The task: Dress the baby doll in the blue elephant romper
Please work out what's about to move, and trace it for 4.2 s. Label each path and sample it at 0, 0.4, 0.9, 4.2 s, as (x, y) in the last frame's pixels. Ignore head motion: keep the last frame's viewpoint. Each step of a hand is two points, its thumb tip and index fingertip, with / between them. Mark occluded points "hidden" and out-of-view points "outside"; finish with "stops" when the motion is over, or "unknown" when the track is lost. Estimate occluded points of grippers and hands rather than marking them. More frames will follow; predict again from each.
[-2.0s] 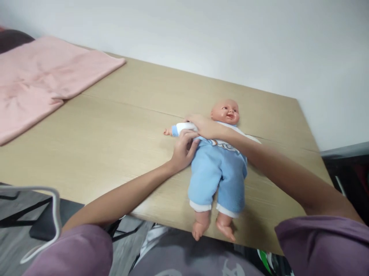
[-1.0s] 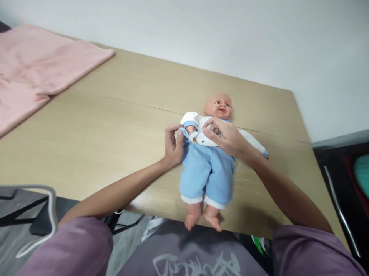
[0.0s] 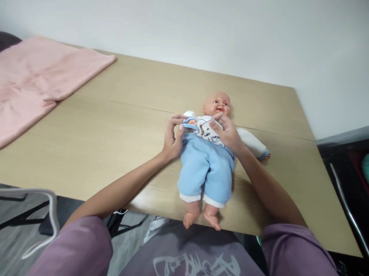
right hand: (209, 122)/(212, 123) (211, 121)/(213, 122) (206, 126)/(210, 126) (253, 156)/(256, 146)

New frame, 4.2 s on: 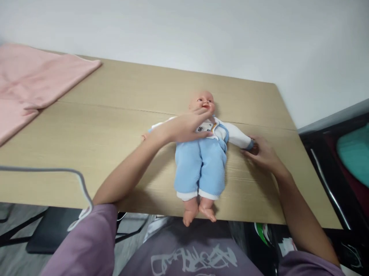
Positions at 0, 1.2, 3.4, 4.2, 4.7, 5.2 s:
left hand: (217, 135)/(219, 125) (235, 131)/(230, 130) (209, 124)/(217, 120) (226, 130)/(222, 128) (223, 141)/(219, 138) (226, 139)/(229, 125)
right hand: (242, 149)/(244, 139) (223, 142)/(223, 136) unknown

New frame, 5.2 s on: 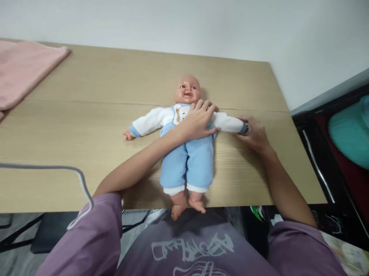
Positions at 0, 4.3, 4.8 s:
blue elephant romper: (188, 152) (146, 135) (152, 134)
right hand: (231, 131)/(237, 119) (181, 125)/(181, 124) (191, 124)/(189, 118)

